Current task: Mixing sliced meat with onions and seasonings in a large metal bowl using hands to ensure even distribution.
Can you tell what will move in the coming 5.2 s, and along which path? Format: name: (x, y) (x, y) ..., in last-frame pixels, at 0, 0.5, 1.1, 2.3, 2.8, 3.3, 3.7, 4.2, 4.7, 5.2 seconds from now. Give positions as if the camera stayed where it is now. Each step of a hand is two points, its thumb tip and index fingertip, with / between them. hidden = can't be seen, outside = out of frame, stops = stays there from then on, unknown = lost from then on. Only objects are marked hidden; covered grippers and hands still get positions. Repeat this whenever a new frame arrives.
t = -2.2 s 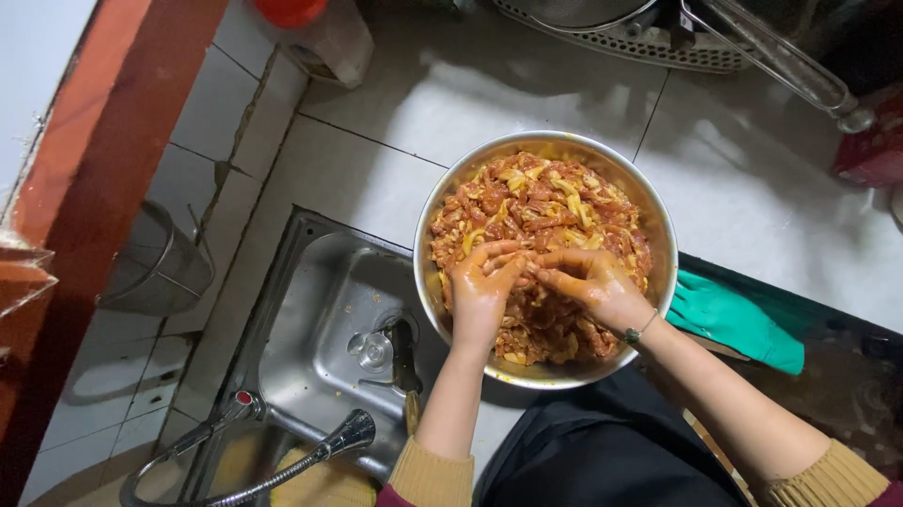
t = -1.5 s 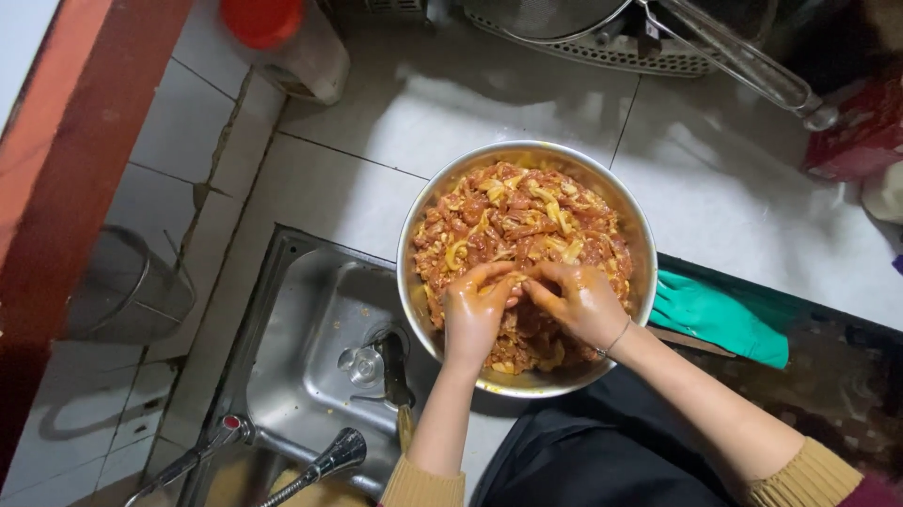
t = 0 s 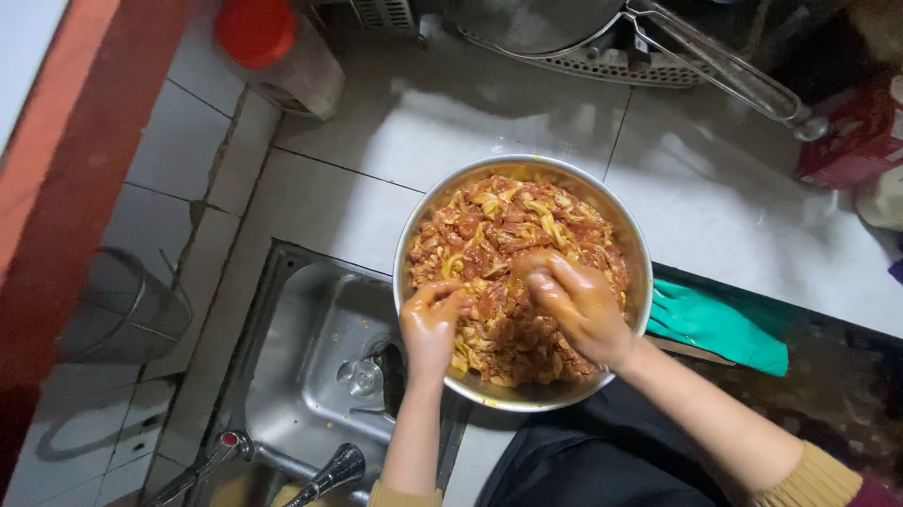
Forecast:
left hand: (461, 297)/(461, 287) (389, 341)/(389, 347) (514, 297)/(515, 282) (492, 265)/(461, 223) (508, 248)/(489, 204) (460, 271)/(438, 246) (491, 268)/(506, 256) (519, 317)/(517, 309) (482, 295)/(483, 296) (499, 327)/(510, 315)
right hand: (528, 288)/(511, 270) (587, 232)/(586, 225) (537, 288)/(536, 286) (533, 254)/(555, 215) (526, 285)/(520, 227) (543, 313)/(531, 289) (575, 337)/(524, 296) (573, 343)/(536, 299) (583, 362)/(581, 346) (531, 313)/(515, 263)

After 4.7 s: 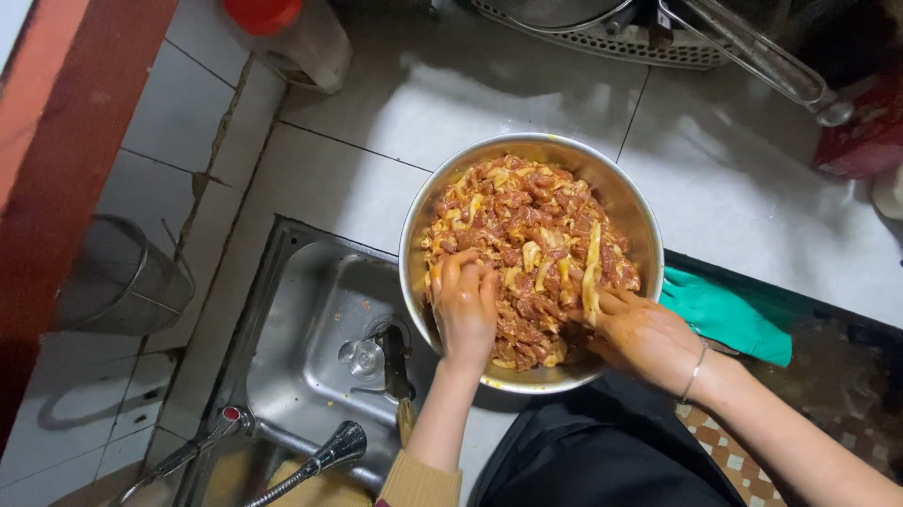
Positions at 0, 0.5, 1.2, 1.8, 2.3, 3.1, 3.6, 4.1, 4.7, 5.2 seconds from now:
left hand: (492, 275)/(493, 276) (509, 307)/(520, 295) (502, 228)/(507, 224) (484, 221)/(481, 216) (498, 252)/(491, 238) (499, 262)/(499, 244) (499, 261)/(489, 244) (482, 259)/(474, 246) (463, 259)/(460, 248) (463, 256)/(456, 246)
right hand: (593, 344)/(591, 328) (540, 295)/(526, 243) (600, 272)/(594, 259) (512, 309)/(511, 271) (534, 256)/(527, 234) (544, 255)/(536, 247) (545, 268)/(538, 247) (543, 257)/(537, 253) (526, 281)/(523, 267) (541, 261)/(536, 267)

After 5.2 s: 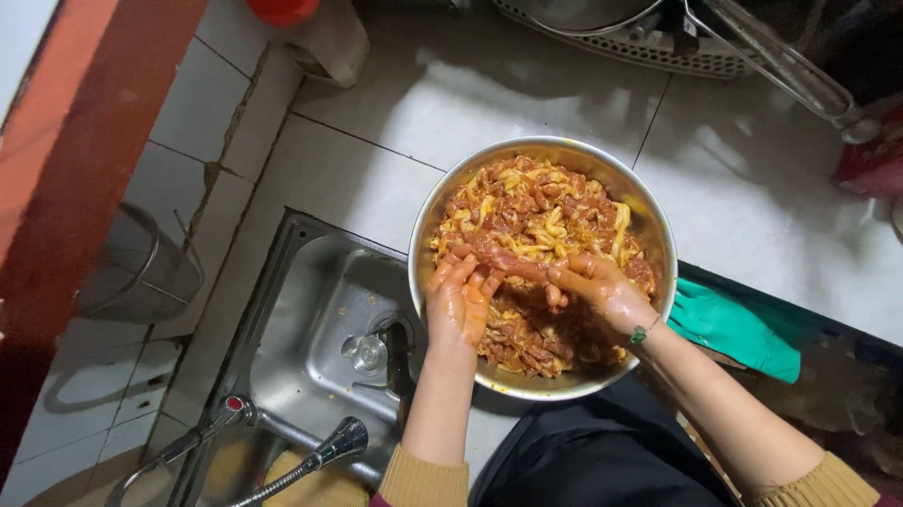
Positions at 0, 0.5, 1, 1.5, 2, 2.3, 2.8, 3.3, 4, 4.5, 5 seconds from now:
left hand: (473, 258)/(466, 248) (493, 247)/(485, 226) (538, 275)/(538, 266) (472, 270)/(470, 264) (549, 290)/(546, 283) (520, 293)/(525, 292) (488, 227)/(481, 214) (453, 230)/(456, 222) (499, 297)/(494, 255) (573, 278)/(540, 223) (527, 327)/(524, 310)
right hand: (552, 268)/(547, 274) (559, 253)/(552, 262) (556, 261)/(550, 266) (599, 245)/(607, 257) (561, 184)/(555, 174) (528, 283)/(516, 252) (577, 282)/(565, 258) (511, 293)/(484, 280) (551, 279)/(541, 258) (575, 234)/(585, 218) (607, 336)/(587, 290)

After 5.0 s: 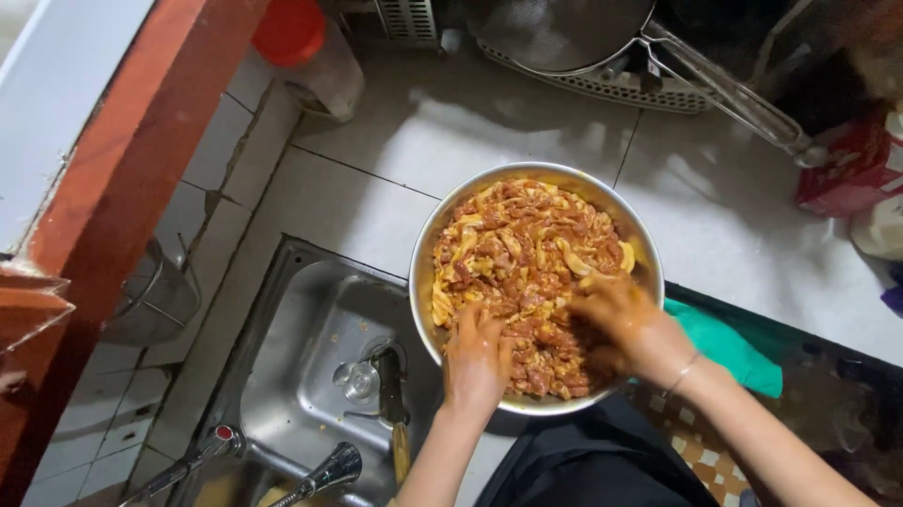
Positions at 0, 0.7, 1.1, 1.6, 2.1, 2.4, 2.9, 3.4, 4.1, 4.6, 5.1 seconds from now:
left hand: (519, 343)/(515, 326) (515, 284)/(511, 265) (508, 355)/(513, 313) (512, 390)/(518, 362) (542, 371)/(522, 327) (548, 352)/(538, 288) (493, 265)/(482, 256) (543, 360)/(542, 342) (499, 265)/(488, 244) (556, 352)/(561, 336) (508, 316)/(519, 314)
right hand: (596, 352)/(574, 308) (580, 263)/(567, 243) (563, 358)/(552, 341) (575, 395)/(580, 364) (533, 377)/(540, 340) (549, 362)/(547, 302) (545, 258)/(554, 244) (582, 274)/(575, 236) (578, 327)/(559, 293) (568, 239)/(569, 221) (573, 292)/(575, 275)

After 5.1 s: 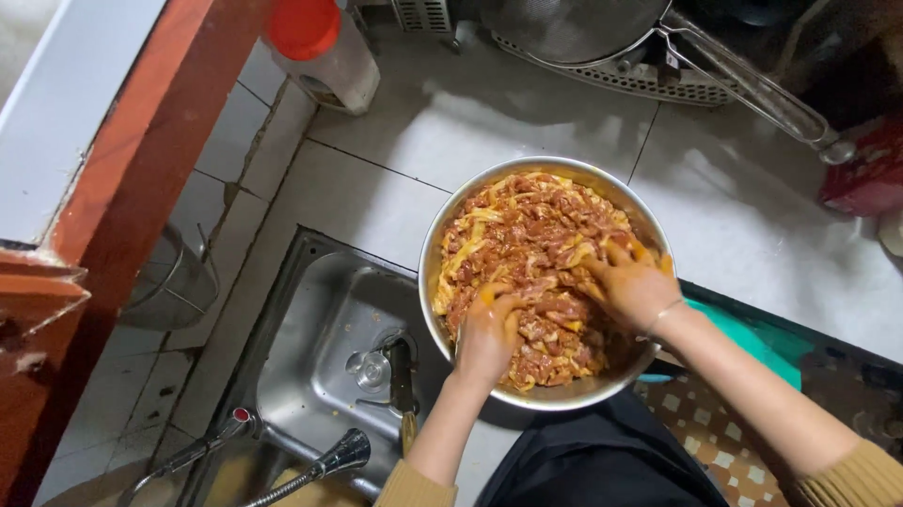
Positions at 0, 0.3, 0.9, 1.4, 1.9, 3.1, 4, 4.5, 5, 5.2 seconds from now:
left hand: (514, 310)/(525, 307) (480, 282)/(458, 255) (537, 266)/(523, 253) (521, 282)/(513, 254) (479, 245)/(475, 250) (523, 302)/(516, 267) (502, 249)/(507, 243) (524, 230)/(526, 224) (525, 216)/(524, 206) (522, 223)/(501, 190)
right hand: (580, 287)/(583, 270) (596, 295)/(629, 257) (549, 268)/(537, 277) (576, 288)/(563, 255) (566, 233)/(575, 242) (568, 288)/(573, 257) (585, 298)/(579, 286) (588, 308)/(584, 282) (597, 301)/(591, 279) (607, 274)/(611, 236)

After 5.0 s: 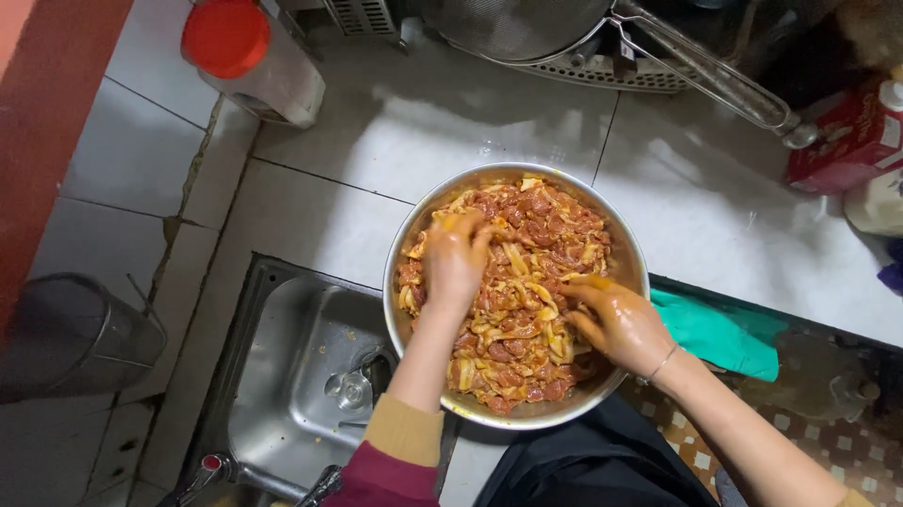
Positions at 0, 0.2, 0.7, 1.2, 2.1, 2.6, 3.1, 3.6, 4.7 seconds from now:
left hand: (488, 234)/(486, 223) (484, 244)/(460, 209) (510, 229)/(492, 198) (485, 268)/(476, 256) (490, 336)/(471, 271) (464, 334)/(466, 306) (465, 297)/(447, 287) (504, 306)/(495, 299) (501, 326)/(496, 305)
right hand: (571, 316)/(563, 292) (578, 287)/(579, 247) (517, 251)/(514, 237) (528, 287)/(518, 269) (555, 311)/(551, 251) (504, 294)/(504, 274) (539, 288)/(533, 269) (554, 329)/(545, 308) (521, 317)/(522, 302)

